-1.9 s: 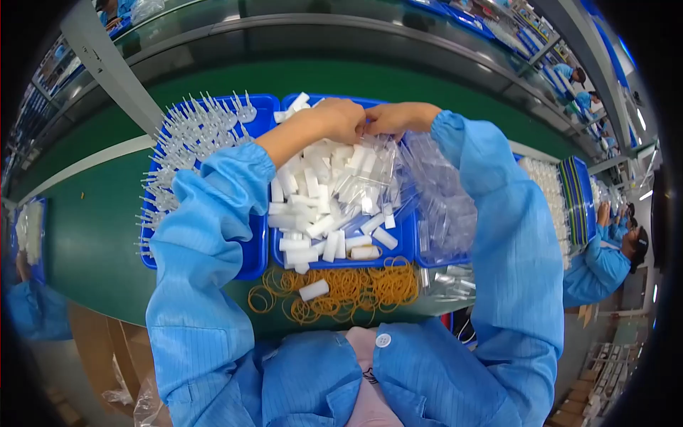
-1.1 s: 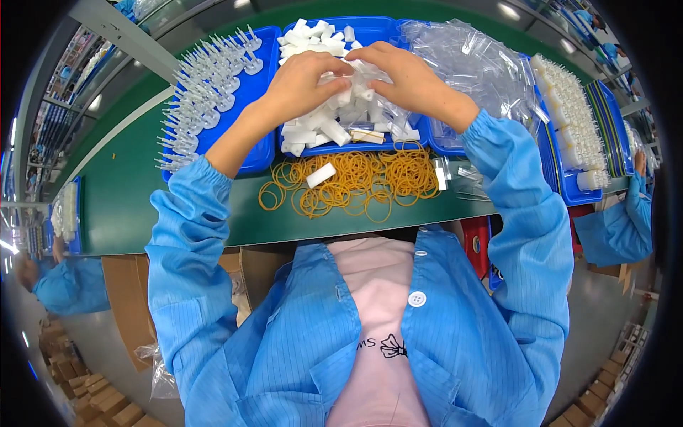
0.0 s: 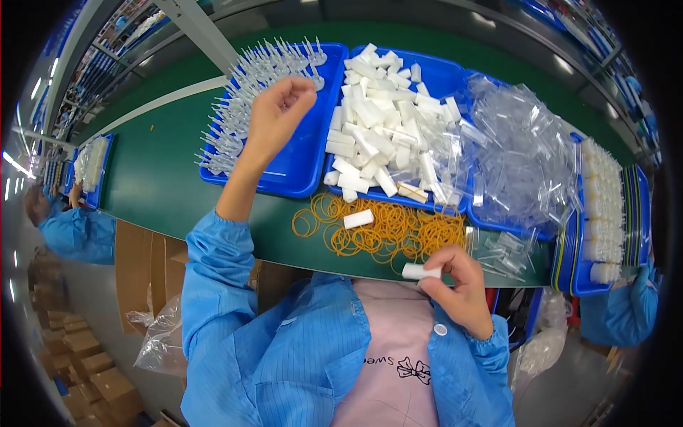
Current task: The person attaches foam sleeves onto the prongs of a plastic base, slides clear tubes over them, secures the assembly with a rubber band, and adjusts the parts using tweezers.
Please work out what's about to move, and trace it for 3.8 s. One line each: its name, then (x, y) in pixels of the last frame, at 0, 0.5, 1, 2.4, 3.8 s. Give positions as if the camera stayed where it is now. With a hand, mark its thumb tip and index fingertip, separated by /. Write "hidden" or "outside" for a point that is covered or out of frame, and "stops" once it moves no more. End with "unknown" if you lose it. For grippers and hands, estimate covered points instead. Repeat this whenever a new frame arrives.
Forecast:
pronged plastic base: hidden (264, 103) (398, 258) (413, 285) (316, 206)
white foam sleeve: (422, 272) (416, 285) (486, 258) (457, 261) (323, 186)
left hand: (312, 96)/(314, 83) (283, 112)/(277, 97) (387, 298)/(391, 255) (404, 298)/(408, 278) (304, 220)/(301, 195)
right hand: (423, 281)/(425, 264) (422, 290)/(420, 275) (498, 253)/(497, 239) (474, 254)/(471, 248) (415, 165)/(410, 155)

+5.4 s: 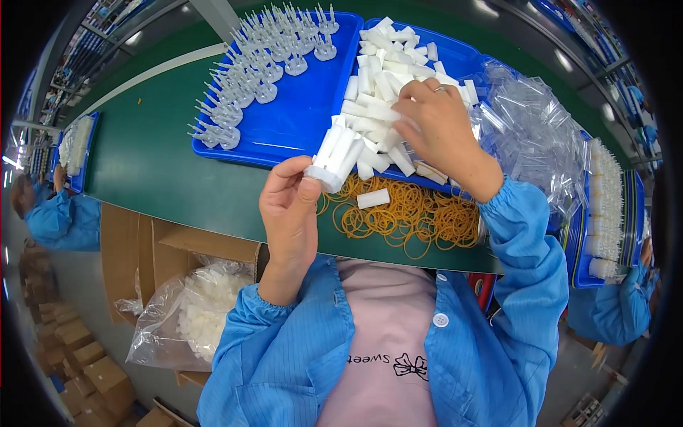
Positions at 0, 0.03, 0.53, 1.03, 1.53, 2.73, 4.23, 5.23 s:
pronged plastic base: (327, 173) (326, 173) (369, 197) (381, 203) (391, 210) (408, 211) (409, 233) (362, 182)
white foam sleeve: (386, 112) (388, 110) (417, 119) (429, 130) (444, 131) (451, 165) (454, 188) hidden
left hand: (312, 181)/(305, 160) (311, 183)/(305, 160) (349, 203)/(351, 183) (360, 208)/(362, 188) (370, 221)/(371, 201) (397, 231)/(411, 220) (385, 255)/(403, 249) (353, 190)/(350, 168)
right hand: (403, 124)/(400, 107) (404, 121)/(400, 106) (441, 123)/(429, 105) (446, 131)/(432, 107) (458, 132)/(445, 110) (466, 148)/(451, 141) (468, 166)/(455, 155) (402, 127)/(397, 97)

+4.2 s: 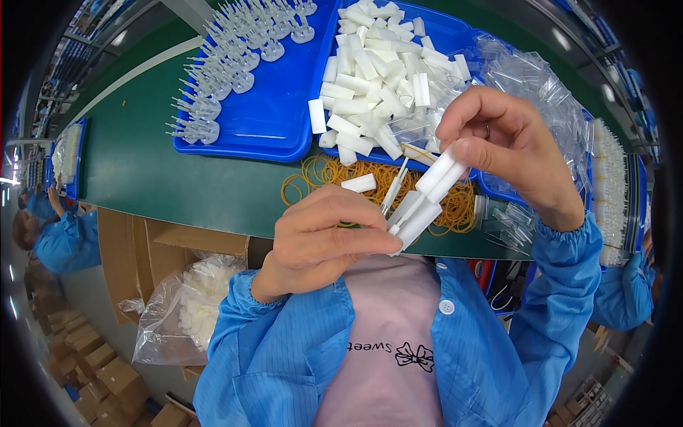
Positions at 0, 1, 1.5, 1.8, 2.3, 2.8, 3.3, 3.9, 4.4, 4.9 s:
pronged plastic base: (395, 224) (345, 169) (349, 175) (370, 180) (370, 179) (365, 187) (277, 161) (349, 212) (378, 224) (386, 217)
white foam sleeve: hidden hidden (383, 110) (383, 87) (374, 107) (375, 162) hidden hidden hidden hidden
white foam sleeve: (359, 184) (359, 184) (359, 184) hidden hidden hidden (352, 187) (390, 129) (395, 156) (414, 170)
left hand: (370, 247)/(388, 242) (334, 177)/(332, 154) (339, 182)/(337, 160) (357, 188)/(360, 173) (361, 190)/(364, 176) (355, 200)/(363, 184) (263, 174)/(253, 157) (333, 217)/(331, 204) (355, 235)/(366, 223) (372, 245)/(393, 237)
right hand: (457, 149)/(443, 137) (388, 107)/(381, 76) (395, 110)/(393, 96) (388, 87)/(373, 64) (380, 101)/(359, 81) (386, 145)/(384, 138) (372, 178)/(371, 159) (424, 124)/(418, 117) (417, 150)/(408, 137) (419, 146)/(428, 149)

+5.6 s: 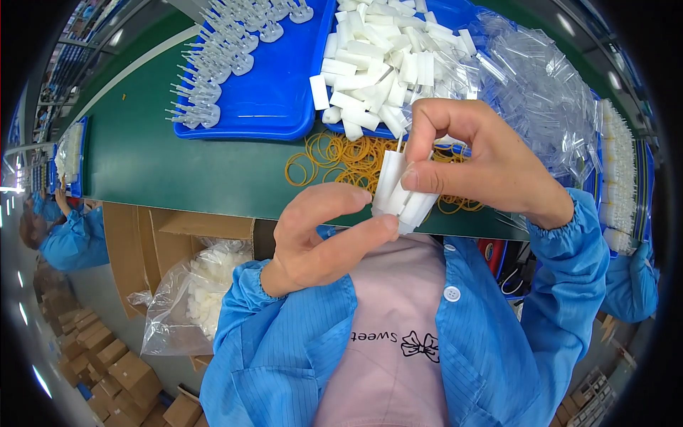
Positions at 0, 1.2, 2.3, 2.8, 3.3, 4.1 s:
pronged plastic base: (395, 211) (391, 180) (408, 170) (404, 172) (402, 176) (403, 179)
clear plastic tube: hidden hidden (497, 179) (480, 183) (465, 186) (473, 185)
left hand: (386, 233)/(392, 224) (392, 197)/(392, 149) (413, 190)/(409, 134) (416, 203)/(415, 158) (408, 199)/(412, 162) (413, 196)/(420, 165)
right hand: (408, 182)/(430, 175) (598, 116)/(595, 96) (508, 197)/(531, 161) (487, 204)/(511, 169) (470, 206)/(493, 173) (482, 206)/(497, 166)

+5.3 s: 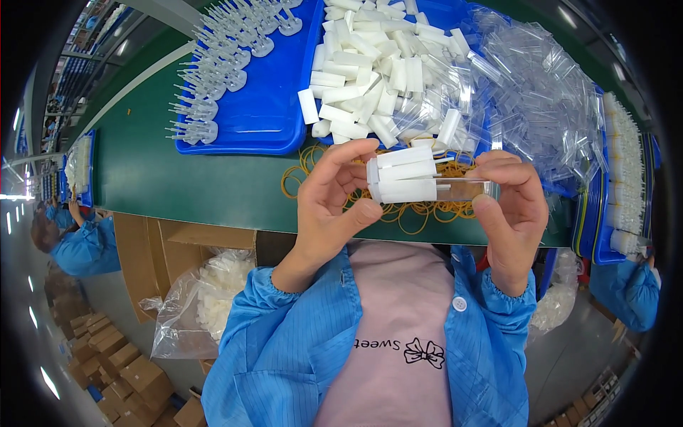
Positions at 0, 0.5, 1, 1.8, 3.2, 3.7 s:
pronged plastic base: (388, 178) (386, 196) (387, 198) (382, 186) (388, 183) (336, 158)
clear plastic tube: (462, 189) (447, 201) (448, 196) (452, 189) (407, 194) (354, 151)
left hand: (379, 205)/(370, 143) (394, 211)/(400, 183) (396, 207)/(398, 182) (406, 203)/(399, 166) (374, 204)/(375, 157) (315, 172)/(322, 132)
right hand: (474, 200)/(485, 175) (461, 212)/(476, 192) (460, 207)/(475, 182) (467, 197)/(477, 169) (450, 218)/(459, 184) (425, 132)/(433, 117)

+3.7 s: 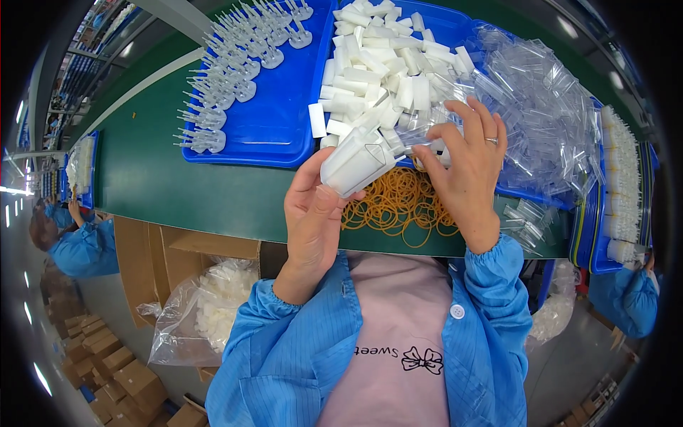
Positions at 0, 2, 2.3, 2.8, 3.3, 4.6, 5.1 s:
pronged plastic base: (346, 173) (384, 190) (386, 191) (391, 195) (398, 194) (383, 175) (377, 183)
clear plastic tube: (425, 149) (442, 159) (442, 169) (444, 176) (443, 179) (443, 163) (438, 186)
left hand: (326, 186)/(332, 147) (388, 216)/(371, 172) (391, 216)/(374, 171) (390, 219)/(383, 177) (395, 221)/(401, 185) (386, 199)/(369, 157) (370, 198)/(358, 157)
right hand: (430, 148)/(438, 133) (481, 119)/(454, 135) (473, 131)/(453, 149) (472, 140)/(454, 156) (484, 141)/(460, 155) (467, 151)/(450, 144) (463, 186)/(469, 171)

